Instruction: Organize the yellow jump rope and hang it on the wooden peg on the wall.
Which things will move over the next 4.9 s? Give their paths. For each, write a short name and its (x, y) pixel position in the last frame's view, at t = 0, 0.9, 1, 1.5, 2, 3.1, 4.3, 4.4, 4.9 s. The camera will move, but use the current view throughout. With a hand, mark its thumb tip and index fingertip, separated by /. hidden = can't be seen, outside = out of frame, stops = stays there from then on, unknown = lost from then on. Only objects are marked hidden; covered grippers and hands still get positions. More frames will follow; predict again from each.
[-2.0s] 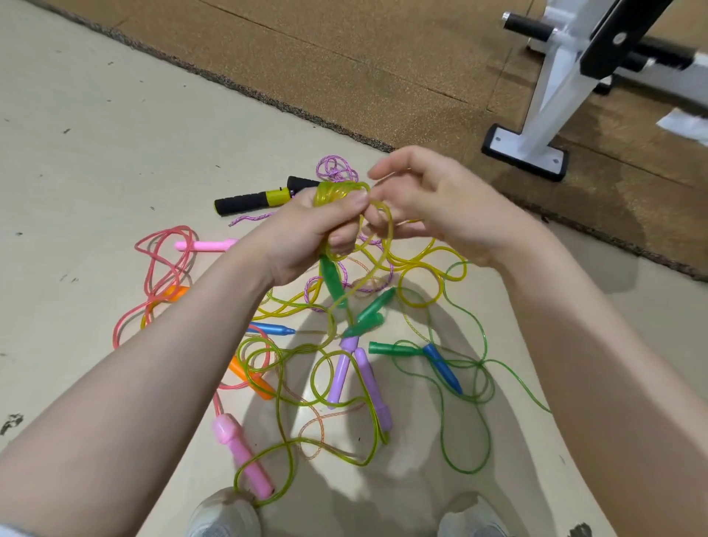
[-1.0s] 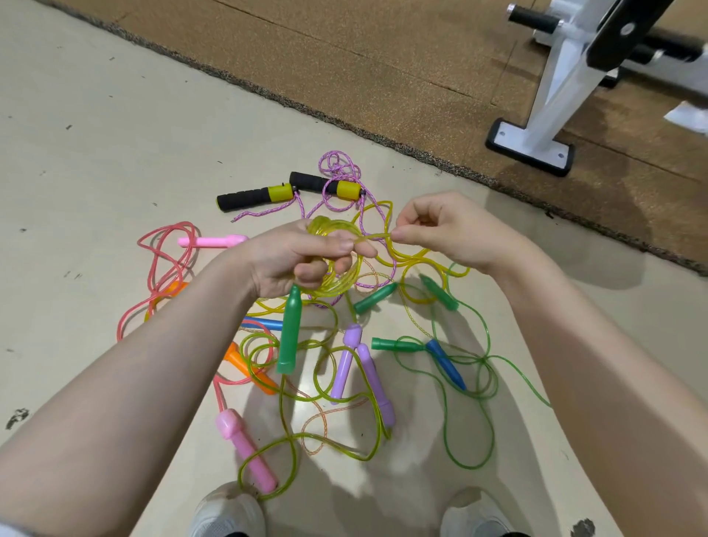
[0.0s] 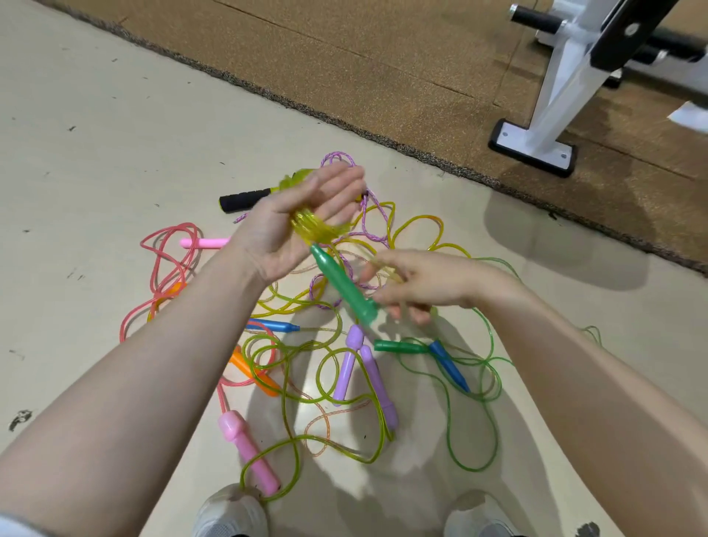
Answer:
yellow jump rope with green handles: (315, 216) (339, 269) (345, 282) (334, 270) (344, 272) (334, 222) (355, 271) (353, 262) (376, 244)
left hand: (330, 185)/(356, 170) (351, 230)/(334, 258) (374, 245)/(332, 272) (323, 182)/(324, 265) (349, 190)/(354, 280) (314, 197)/(322, 203) (349, 242)/(345, 247) (349, 241)/(348, 246) (371, 218)/(374, 232)
right hand: (371, 294)/(361, 288) (351, 244)/(363, 241) (353, 250)/(352, 221) (380, 309)/(386, 295) (339, 258)/(351, 260) (401, 291)/(399, 291) (373, 228)/(373, 220) (375, 231)/(371, 223) (368, 232)/(380, 227)

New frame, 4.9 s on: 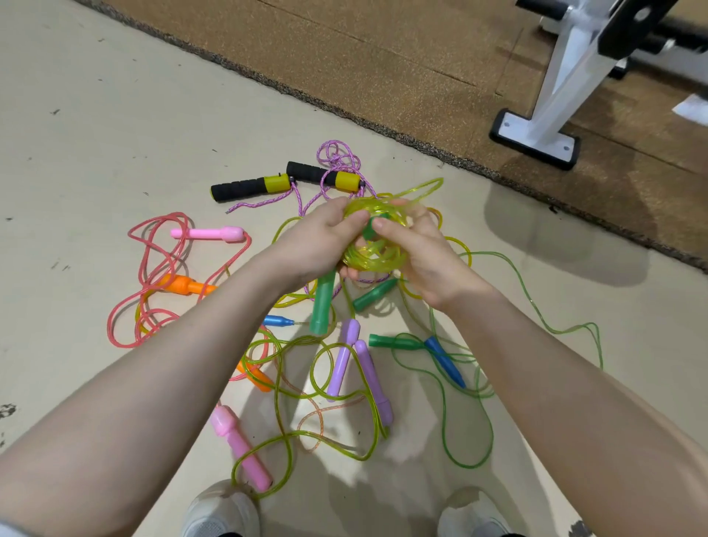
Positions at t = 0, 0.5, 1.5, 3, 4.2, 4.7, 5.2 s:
yellow jump rope with green handles: (373, 237) (408, 206) hidden hidden hidden hidden hidden
left hand: (368, 209)/(371, 223) (395, 174)/(390, 190) unknown
right hand: (365, 224)/(378, 219) (455, 226)/(415, 278) unknown

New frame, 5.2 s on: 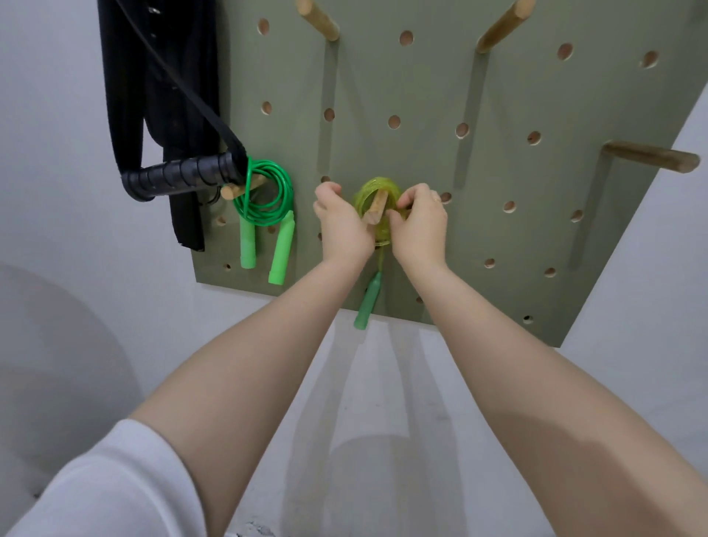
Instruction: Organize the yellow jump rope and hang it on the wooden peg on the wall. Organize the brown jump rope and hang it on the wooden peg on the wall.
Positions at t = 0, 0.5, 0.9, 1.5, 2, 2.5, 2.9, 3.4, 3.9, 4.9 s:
yellow jump rope with green handles: (378, 210) (376, 223) (351, 268) (336, 281) (390, 212) (380, 212) (377, 217) (381, 207) (377, 211) hidden
left hand: (373, 207)/(342, 191) (378, 224)/(380, 221) (335, 237)/(315, 226) (332, 243)/(337, 250) (380, 224)/(386, 178) (360, 194)/(371, 183) (368, 198)/(371, 194) (371, 182)/(368, 173) (293, 268)/(305, 261) unknown
right hand: (398, 214)/(400, 204) (376, 227)/(372, 221) (354, 247)/(352, 262) (355, 253)/(369, 250) (396, 177)/(402, 175) (390, 186)/(393, 184) (384, 191)/(382, 183) (384, 205)/(404, 162) (361, 317)/(350, 311) unknown

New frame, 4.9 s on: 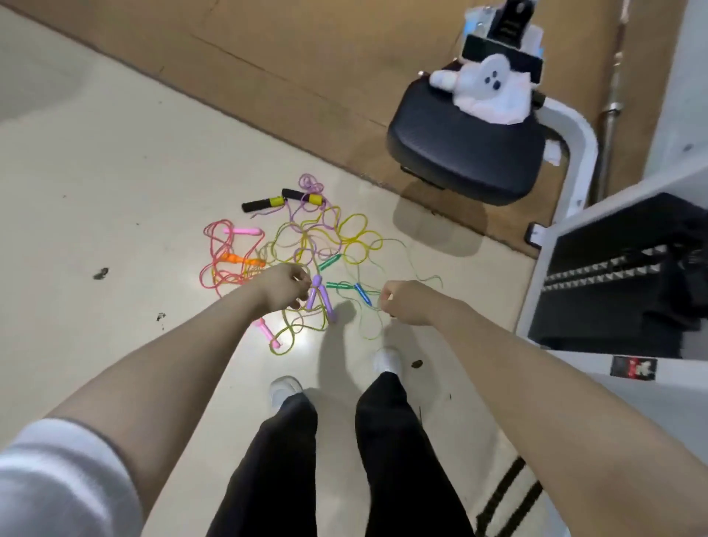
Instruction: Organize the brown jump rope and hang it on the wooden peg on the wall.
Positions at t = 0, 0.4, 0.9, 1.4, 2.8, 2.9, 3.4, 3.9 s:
brown jump rope with blue handles: (362, 293) (362, 293) (361, 292) (335, 279) (316, 281) (309, 279) (308, 274) (302, 287)
left hand: (303, 282)/(309, 287) (298, 293)/(301, 296) (321, 289)/(323, 294) (341, 284)/(339, 263) (324, 278)/(318, 283) (318, 274)/(314, 280) (316, 278)/(314, 261) (312, 277)/(316, 281)
right hand: (384, 300)/(384, 305) (359, 293)/(358, 295) (366, 305)/(367, 295) (335, 279)/(331, 277) (324, 259)/(317, 268) (322, 270)/(317, 278) (333, 272)/(330, 265) (331, 263)/(321, 259)

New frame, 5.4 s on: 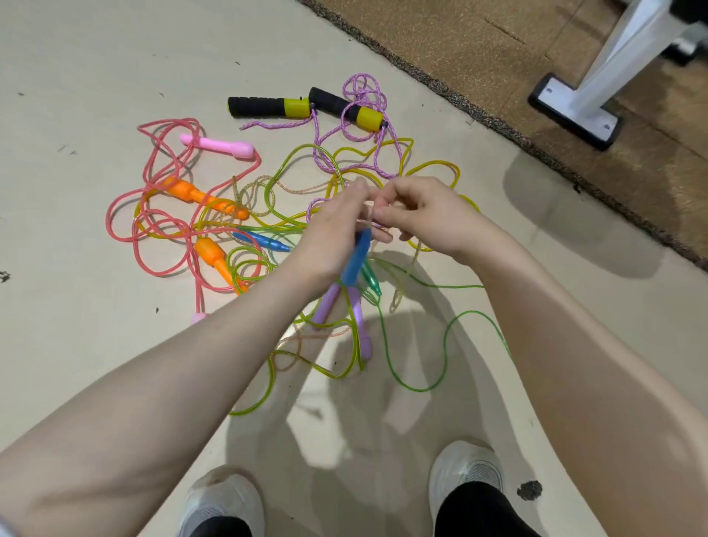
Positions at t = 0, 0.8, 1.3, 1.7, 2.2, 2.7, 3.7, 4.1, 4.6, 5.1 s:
brown jump rope with blue handles: (361, 244) (323, 306) (300, 279) (321, 289) (255, 260) (299, 301) (329, 289) (303, 239) (303, 241) (357, 253)
left hand: (363, 181)/(393, 203) (393, 244)/(419, 263) (318, 217)/(317, 204) (373, 212)/(415, 201) (251, 200)/(230, 176) (367, 215)/(424, 223) (403, 245)/(412, 304) (299, 172)/(315, 146) (282, 177)/(267, 154) (390, 247)/(381, 277)
right hand: (371, 212)/(379, 217) (405, 192)/(405, 218) (345, 275)/(337, 272) (370, 245)/(393, 265) (340, 300)/(309, 287) (390, 204)/(394, 238) (407, 170)/(413, 175) (400, 240)/(407, 275) (402, 307)/(438, 322) (410, 205)/(389, 206)

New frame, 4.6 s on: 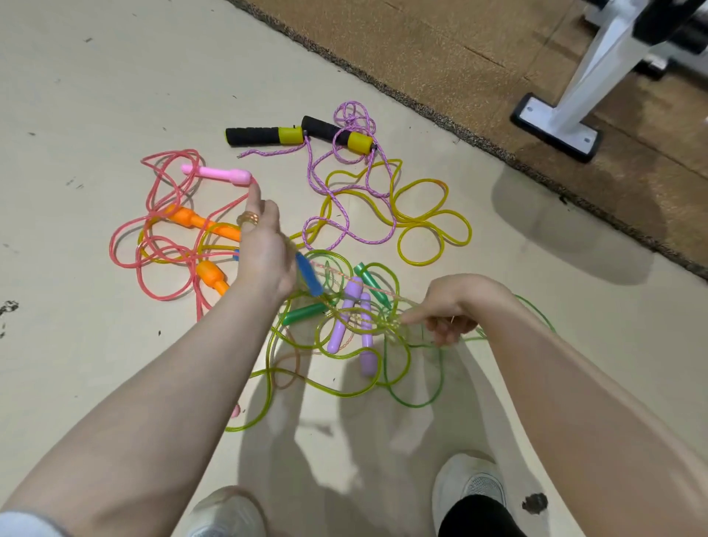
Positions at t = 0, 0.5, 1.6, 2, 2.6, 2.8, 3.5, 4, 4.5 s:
brown jump rope with blue handles: (297, 261) (347, 271) (304, 285) (313, 251) (307, 251) (279, 259) (288, 261) (303, 322) (286, 271)
left hand: (276, 202)/(261, 182) (378, 264)/(371, 293) (313, 271)/(337, 250) (326, 219)/(328, 233) (317, 184)/(353, 169) (275, 209)/(268, 200) (312, 242)/(312, 270) (348, 267)/(334, 300) (285, 196)/(320, 184)
right hand: (395, 321)/(430, 334) (395, 223)/(375, 225) (443, 263)/(453, 271) (345, 269)/(340, 285) (373, 278)/(400, 291) (368, 302)/(392, 318) (439, 243)/(413, 232) (457, 183)/(412, 179) (358, 293)/(373, 304)

